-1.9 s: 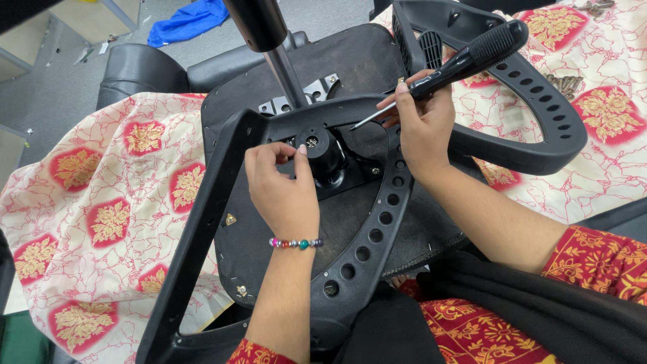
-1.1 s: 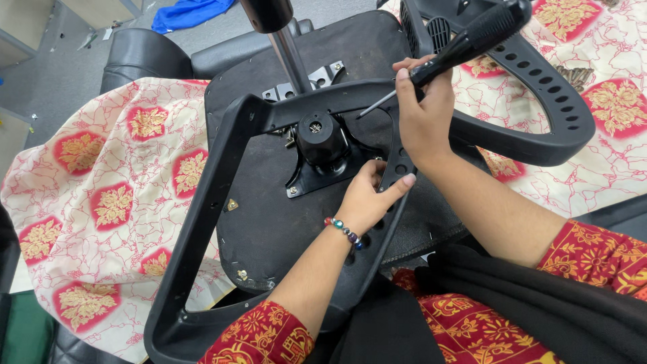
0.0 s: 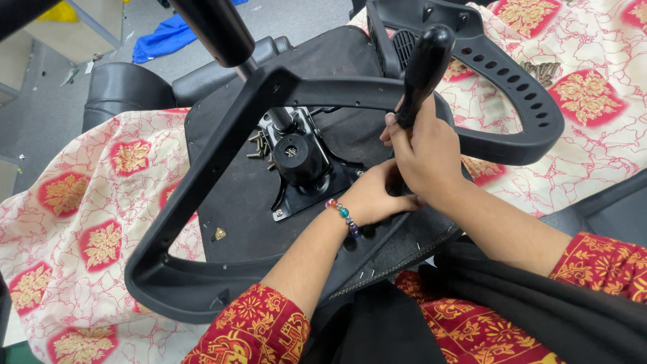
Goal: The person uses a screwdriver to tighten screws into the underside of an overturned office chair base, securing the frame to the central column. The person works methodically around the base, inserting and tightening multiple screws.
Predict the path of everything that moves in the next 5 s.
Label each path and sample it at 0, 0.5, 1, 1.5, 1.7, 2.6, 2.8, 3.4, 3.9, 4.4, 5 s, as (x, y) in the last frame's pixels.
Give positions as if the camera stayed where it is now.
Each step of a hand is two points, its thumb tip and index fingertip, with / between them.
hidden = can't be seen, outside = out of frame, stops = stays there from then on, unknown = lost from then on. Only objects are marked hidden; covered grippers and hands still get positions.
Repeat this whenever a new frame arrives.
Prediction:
black-handled screwdriver: (420, 83) (422, 93) (420, 95) (487, 105) (480, 101) (481, 83) (477, 86) (466, 125) (462, 128) (446, 124) (366, 130)
black plastic armrest frame: (214, 162) (216, 128) (208, 132) (214, 137) (219, 135) (214, 133) (217, 126) (232, 122) (231, 124) (233, 121) (231, 119)
left hand: (422, 206)/(421, 170) (414, 200)/(407, 165) (399, 179)/(392, 176) (413, 170)/(410, 162) (420, 162)/(414, 163) (398, 199)/(400, 178) (396, 203)/(399, 179) (401, 201)/(405, 179) (404, 200)/(408, 185) (408, 199)/(408, 183) (406, 192)/(406, 182)
right hand: (391, 119)/(403, 107) (393, 121)/(405, 107) (382, 126)/(398, 107) (428, 105)/(442, 96) (419, 113)/(430, 105) (427, 108)/(443, 99) (424, 117)/(440, 105) (416, 142)/(433, 138) (414, 147)/(432, 138) (403, 157)/(419, 133) (371, 179)/(368, 143)

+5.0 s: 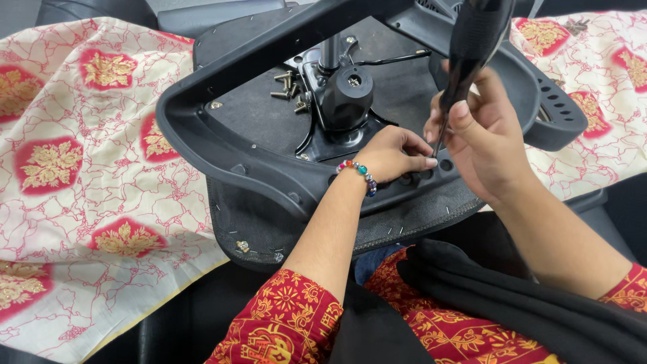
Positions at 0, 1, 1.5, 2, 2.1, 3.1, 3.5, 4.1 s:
black-handled screwdriver: (466, 61) (481, 67) (480, 63) (537, 77) (532, 79) (514, 81) (493, 88) (486, 89)
black plastic armrest frame: (269, 49) (273, 58) (274, 57) (290, 67) (289, 67) (276, 74) (270, 79) (274, 82)
left hand: (433, 164)/(429, 159) (440, 167)/(430, 168) (448, 167)/(437, 164) (445, 160)/(433, 166) (445, 157)/(433, 166) (445, 181)/(431, 161) (452, 176)/(435, 158) (450, 175)/(435, 157)
right hand: (460, 112)/(452, 82) (462, 90)/(466, 93) (502, 78)/(464, 89) (516, 71)/(517, 72) (506, 75)/(517, 68) (513, 95)/(499, 88) (514, 100)/(512, 69) (508, 88)/(490, 90)

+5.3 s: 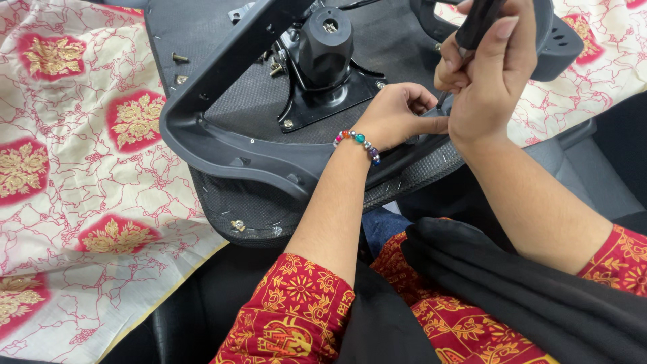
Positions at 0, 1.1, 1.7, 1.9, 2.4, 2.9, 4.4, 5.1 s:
black-handled screwdriver: (475, 25) (419, 35) (444, 24) (435, 21) (450, 30) (428, 28) (443, 10) (453, 22)
black plastic armrest frame: (239, 53) (250, 41) (242, 41) (242, 38) (237, 42) stops
left hand: (451, 127)/(432, 115) (442, 120)/(437, 117) (442, 121)/(432, 121) (443, 120)/(434, 116) (442, 118)/(435, 113) (442, 113)/(432, 115) (447, 130)/(431, 116) (440, 123)/(429, 113)
right hand: (509, 25)/(468, 23) (450, 61)/(412, 41) (463, 29)/(424, 76) (464, 42)/(424, 49) (468, 27)/(427, 75) (458, 31)/(411, 51) (452, 21)/(430, 21) (475, 28)/(447, 31)

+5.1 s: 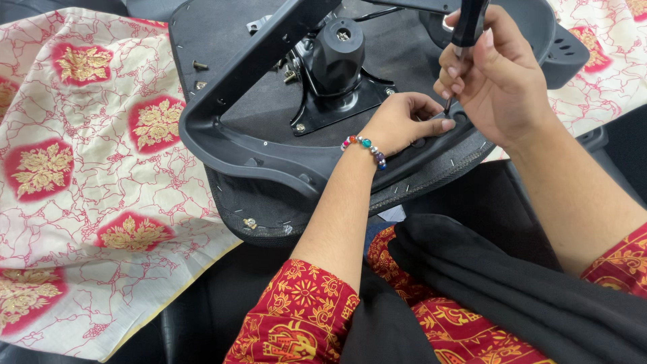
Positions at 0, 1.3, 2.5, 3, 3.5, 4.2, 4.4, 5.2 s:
black-handled screwdriver: (466, 30) (440, 37) (402, 38) (406, 45) (389, 45) (379, 39) (384, 42) (380, 25)
left hand: (452, 128)/(441, 119) (452, 126)/(441, 123) (445, 126)/(432, 127) (446, 125)/(433, 125) (439, 125)/(439, 107) (436, 130)/(436, 119) (439, 129)/(435, 125) (438, 124)/(433, 113)
right hand: (488, 35)/(460, 39) (469, 43)/(424, 67) (431, 57)/(411, 65) (431, 42)/(401, 80) (422, 45)/(392, 72) (418, 48)/(389, 76) (410, 73)/(397, 63) (415, 48)/(396, 40)

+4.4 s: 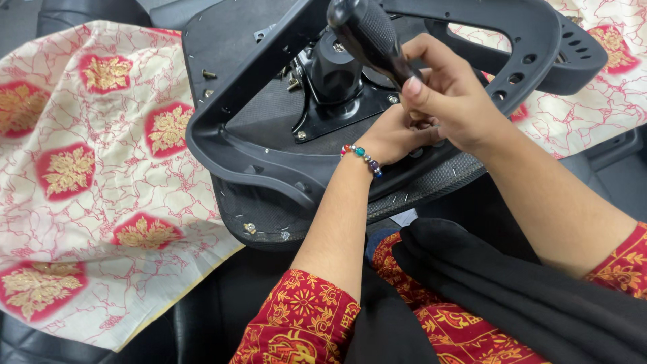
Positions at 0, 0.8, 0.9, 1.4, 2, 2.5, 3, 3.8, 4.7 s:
black-handled screwdriver: (382, 53) (377, 36) (366, 46) (363, 54) (357, 62) (399, 19) (406, 18) (424, 14) (429, 13)
left hand: (446, 134)/(442, 130) (445, 129)/(440, 118) (442, 130)/(437, 118) (446, 127)/(437, 127) (441, 126)/(435, 116) (444, 123)/(442, 121) (444, 123)/(442, 122) (449, 121)/(447, 119) (444, 107)/(445, 113)
right hand: (407, 84)/(396, 72) (412, 59)/(395, 50) (408, 53)/(385, 71) (394, 77)/(378, 92) (396, 55)/(379, 94) (427, 7)/(396, 58) (433, 22)/(402, 56) outside/(416, 53) (454, 7)/(421, 33)

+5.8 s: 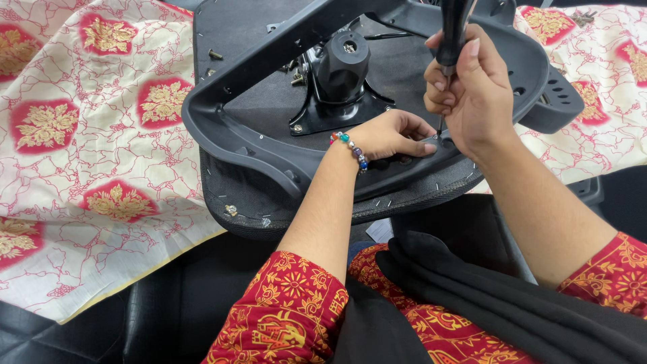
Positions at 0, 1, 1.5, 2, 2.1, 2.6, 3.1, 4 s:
black-handled screwdriver: (451, 40) (445, 42) (397, 56) (386, 55) (391, 52) (392, 54) (402, 47) (404, 48)
left hand: (435, 152)/(432, 139) (433, 153)/(430, 146) (428, 154)/(424, 147) (429, 156)/(424, 147) (428, 157)/(422, 152) (427, 158)/(424, 152) (429, 157)/(421, 155) (427, 156)/(414, 154)
right hand: (478, 37)/(439, 52) (472, 40)/(430, 60) (428, 73)/(401, 78) (436, 63)/(387, 90) (418, 80)/(402, 73) (436, 63)/(390, 101) (434, 53)/(397, 92) (422, 52)/(404, 97)

